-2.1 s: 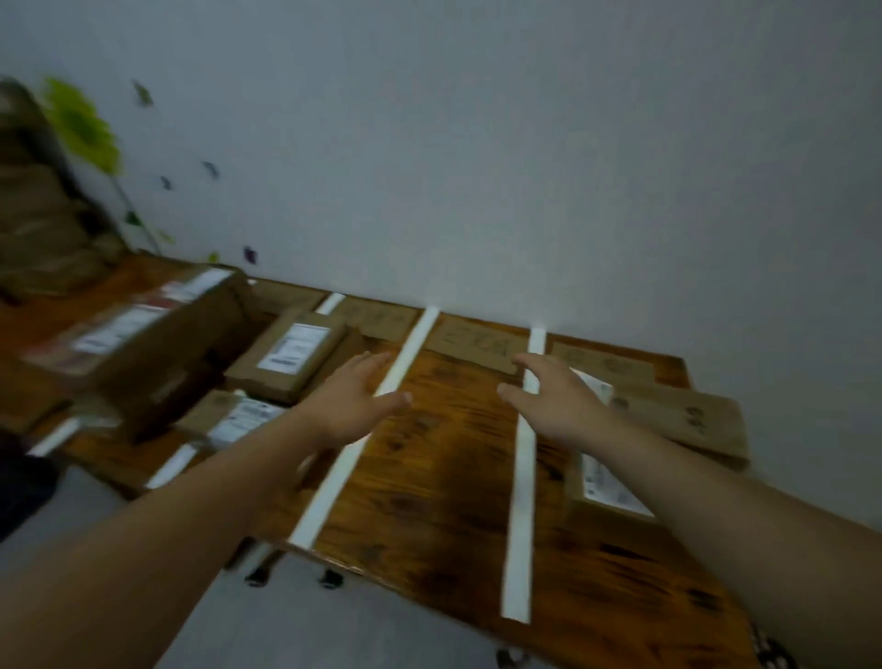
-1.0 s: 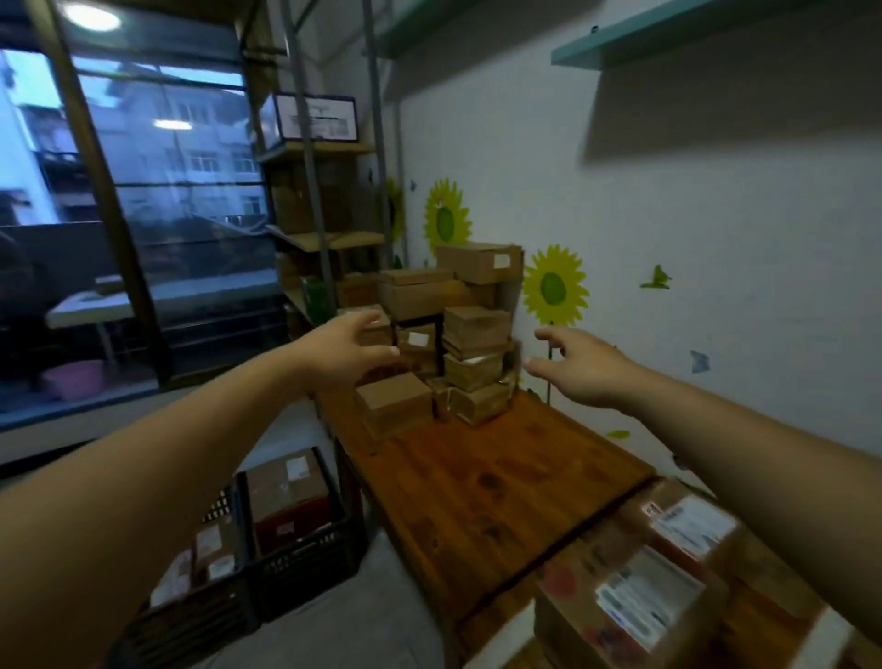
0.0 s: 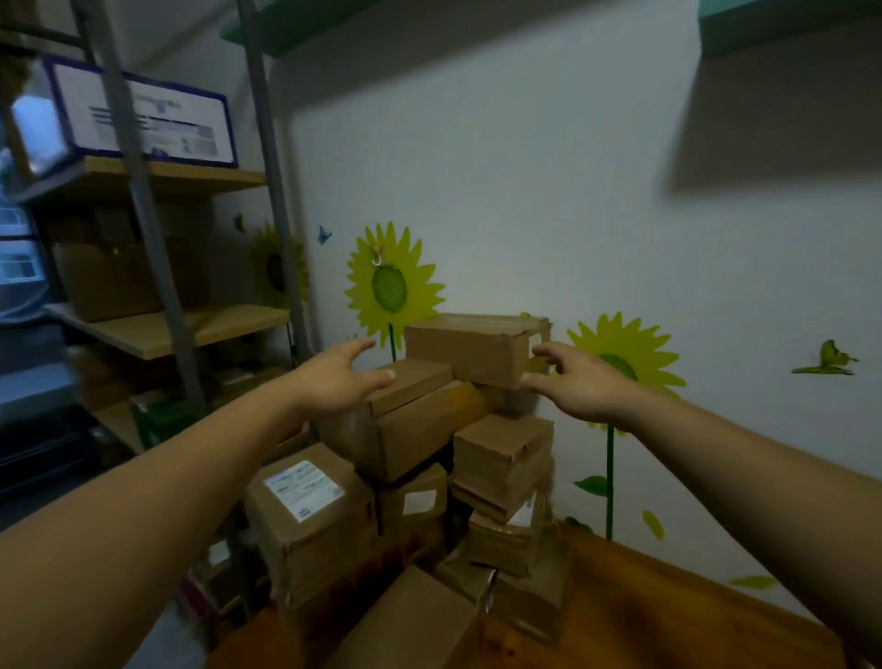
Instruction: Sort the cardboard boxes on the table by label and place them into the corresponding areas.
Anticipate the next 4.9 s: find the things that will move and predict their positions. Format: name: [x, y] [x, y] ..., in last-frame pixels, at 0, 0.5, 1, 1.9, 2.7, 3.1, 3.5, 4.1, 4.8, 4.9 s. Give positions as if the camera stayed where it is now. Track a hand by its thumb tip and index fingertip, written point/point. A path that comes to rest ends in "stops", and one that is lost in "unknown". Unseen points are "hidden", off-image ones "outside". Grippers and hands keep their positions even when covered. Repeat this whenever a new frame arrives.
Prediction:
wide cardboard box with red-bordered sticker: [477, 348] [476, 349] [486, 348] [652, 400] [733, 513] [743, 447] [746, 447] hidden hidden hidden
left hand: [396, 367]/[377, 332] [427, 322]/[413, 309] [426, 313]/[421, 326] [543, 352]/[529, 342] [552, 417]/[574, 435] [537, 458]/[545, 392] [517, 455]/[515, 389] outside unknown
right hand: [516, 369]/[533, 339] [500, 328]/[529, 321] [504, 319]/[515, 326] [754, 431]/[788, 401] outside outside outside unknown

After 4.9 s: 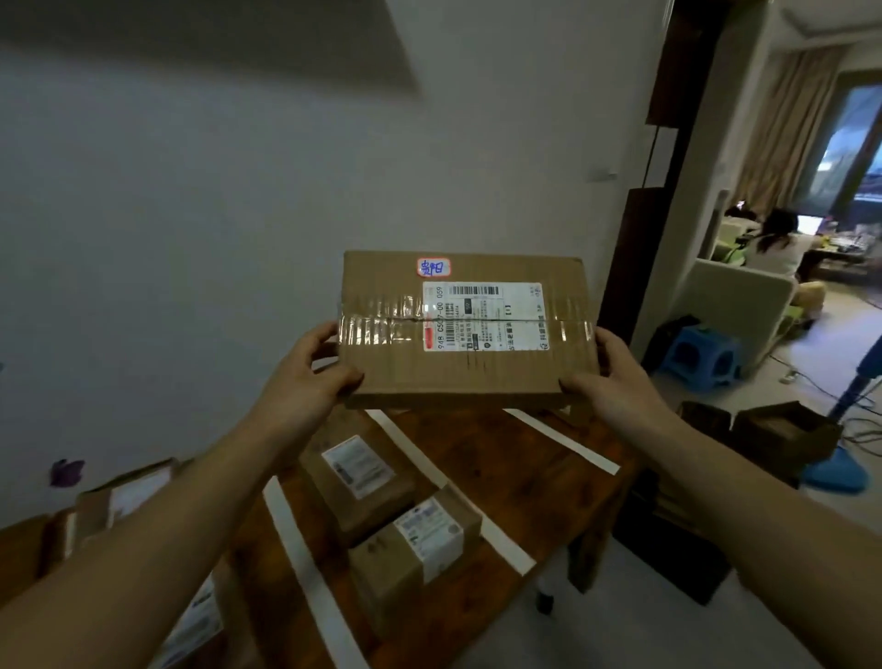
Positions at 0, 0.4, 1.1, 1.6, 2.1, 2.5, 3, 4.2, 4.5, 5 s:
wide cardboard box with red-bordered sticker: [467, 328] [483, 311] [497, 395] [486, 399] [481, 393] [483, 392] [385, 435] stops
left hand: [357, 360]/[343, 313] [404, 343]/[388, 321] [477, 424]/[441, 414] [467, 427]/[437, 412] [457, 413]/[429, 399] [463, 429]/[433, 410] [471, 441]/[444, 411] [282, 503]/[190, 473] outside unknown
right hand: [555, 373]/[581, 319] [529, 335]/[538, 307] [525, 396]/[513, 377] [517, 400]/[507, 383] [508, 396]/[496, 383] [522, 410]/[510, 382] [543, 430]/[536, 399] [398, 415]/[384, 386] [144, 553]/[135, 488] outside

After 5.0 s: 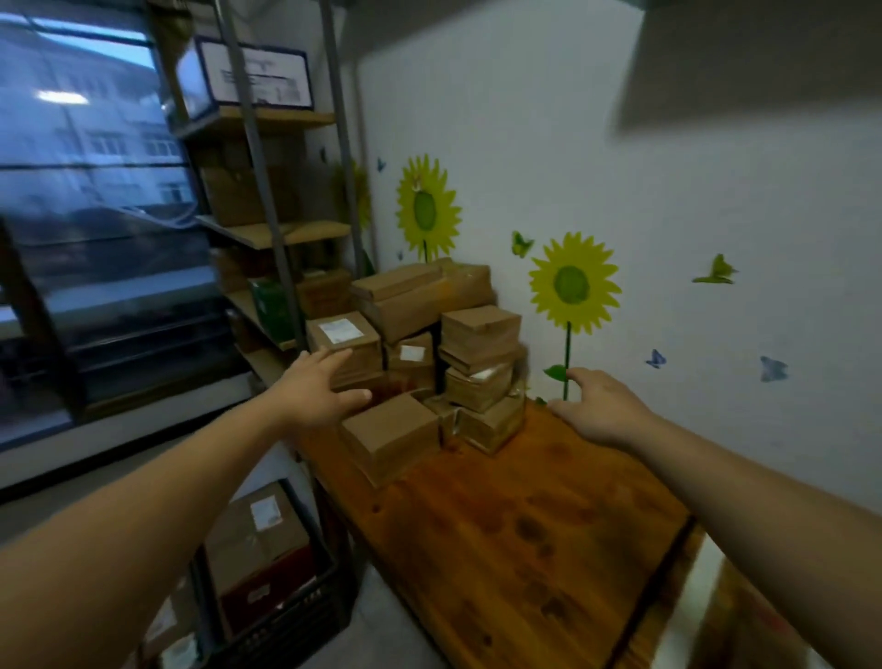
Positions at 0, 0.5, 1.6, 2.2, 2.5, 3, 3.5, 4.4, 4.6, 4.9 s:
flat cardboard mailer box with white label: [400, 279] [400, 279] [409, 268] [460, 295] [522, 319] [540, 302] [463, 286] [453, 320] [472, 337] [585, 411]
left hand: [370, 388]/[351, 341] [327, 313]/[319, 290] [377, 265]/[379, 258] [420, 270]/[437, 267] [485, 293]/[499, 257] [482, 313]/[492, 258] [422, 308]/[416, 246] [437, 335]/[439, 283] [460, 351]/[464, 298] [549, 409]/[556, 337]
right hand: [544, 397]/[565, 367] [422, 314]/[447, 298] [406, 261]/[421, 256] [461, 294]/[477, 283] [533, 305]/[550, 305] [561, 326]/[601, 283] [493, 326]/[520, 269] [508, 348]/[507, 297] [520, 375]/[526, 314] [696, 514]/[721, 420]

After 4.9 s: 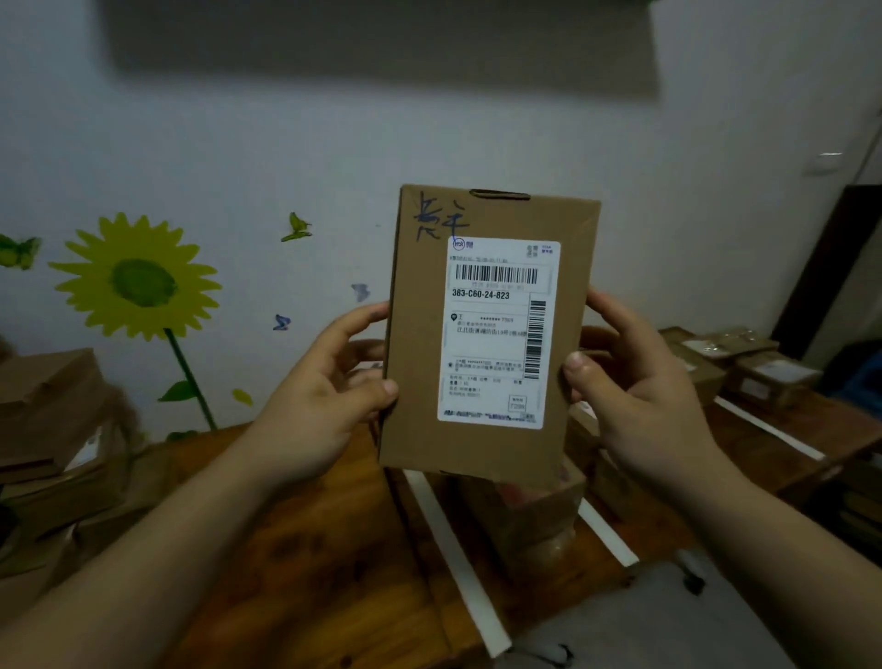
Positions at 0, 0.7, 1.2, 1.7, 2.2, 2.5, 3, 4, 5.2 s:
flat cardboard mailer box with white label: [488, 334] [797, 277] [716, 294] [676, 346] [694, 385] [713, 411] [725, 440] [704, 435] [704, 435]
left hand: [397, 372]/[393, 296] [747, 291]/[737, 258] [693, 297]/[685, 278] [668, 342]/[656, 321] [685, 374]/[657, 368] [716, 414]/[675, 399] [744, 456]/[705, 434] [698, 418]/[644, 394] outside
right hand: [566, 350]/[586, 279] [878, 299]/outside [755, 291]/[748, 275] [706, 319]/[705, 300] [738, 364]/[728, 358] [760, 401]/[753, 396] [773, 441]/[755, 422] [699, 381]/[668, 361] [70, 431]/[67, 387]

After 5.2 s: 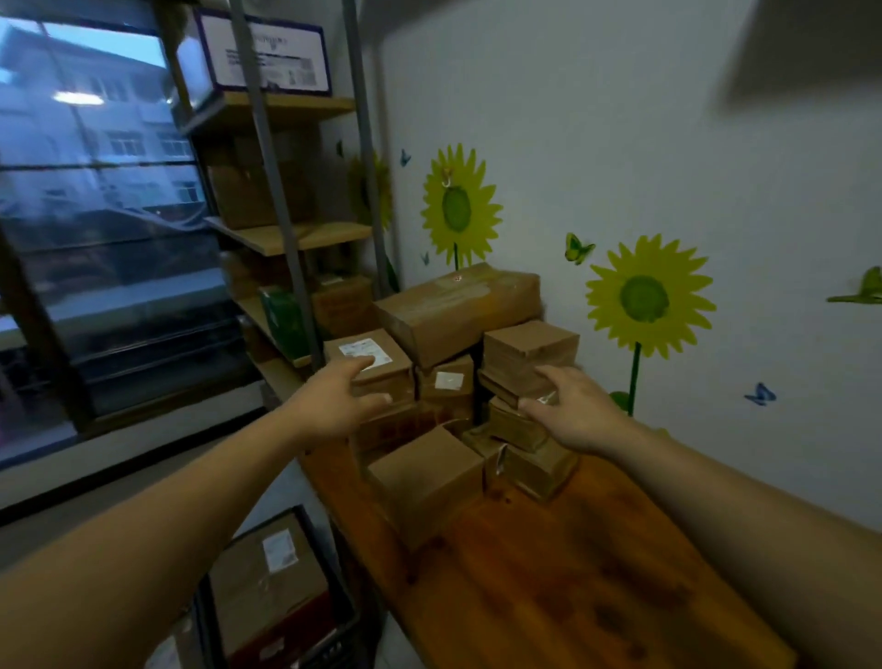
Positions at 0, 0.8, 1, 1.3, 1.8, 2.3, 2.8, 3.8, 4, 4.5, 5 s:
small cardboard box with blue-marked label: [531, 355] [528, 348] [533, 351] [536, 341] [525, 370] [583, 396] [735, 490] [734, 473] [780, 651] hidden hidden
left hand: [392, 395]/[373, 347] [497, 348]/[502, 322] [504, 343]/[505, 332] [504, 329]/[503, 325] [475, 334]/[493, 344] [525, 381]/[546, 348] [659, 448]/[675, 425] [588, 488]/[617, 413] [615, 551]/[670, 510] unknown
right hand: [513, 394]/[534, 362] [520, 339]/[541, 342] [522, 342]/[549, 349] [527, 354]/[550, 336] [536, 333]/[541, 341] [562, 405]/[616, 369] [736, 553]/[806, 538] [702, 632]/outside outside unknown

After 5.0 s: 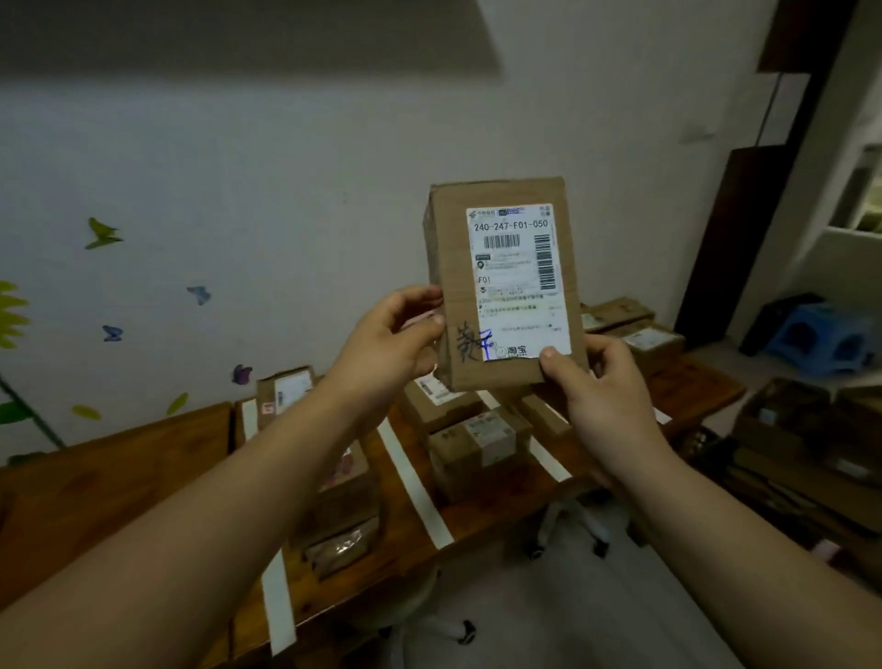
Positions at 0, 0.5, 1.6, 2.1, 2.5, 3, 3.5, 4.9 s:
small cardboard box with blue-marked label: [504, 283] [531, 238] [593, 326] [594, 359] [594, 364] hidden hidden hidden
left hand: [436, 311]/[443, 291] [477, 272]/[487, 243] [553, 329]/[539, 333] [585, 374]/[558, 354] [561, 362]/[532, 347] [378, 396]/[330, 373] outside outside
right hand: [548, 346]/[564, 331] [555, 290]/[574, 277] [618, 322]/[613, 307] [617, 365]/[612, 356] [603, 345]/[593, 333] [441, 346]/[427, 331] [89, 444]/[93, 410] outside

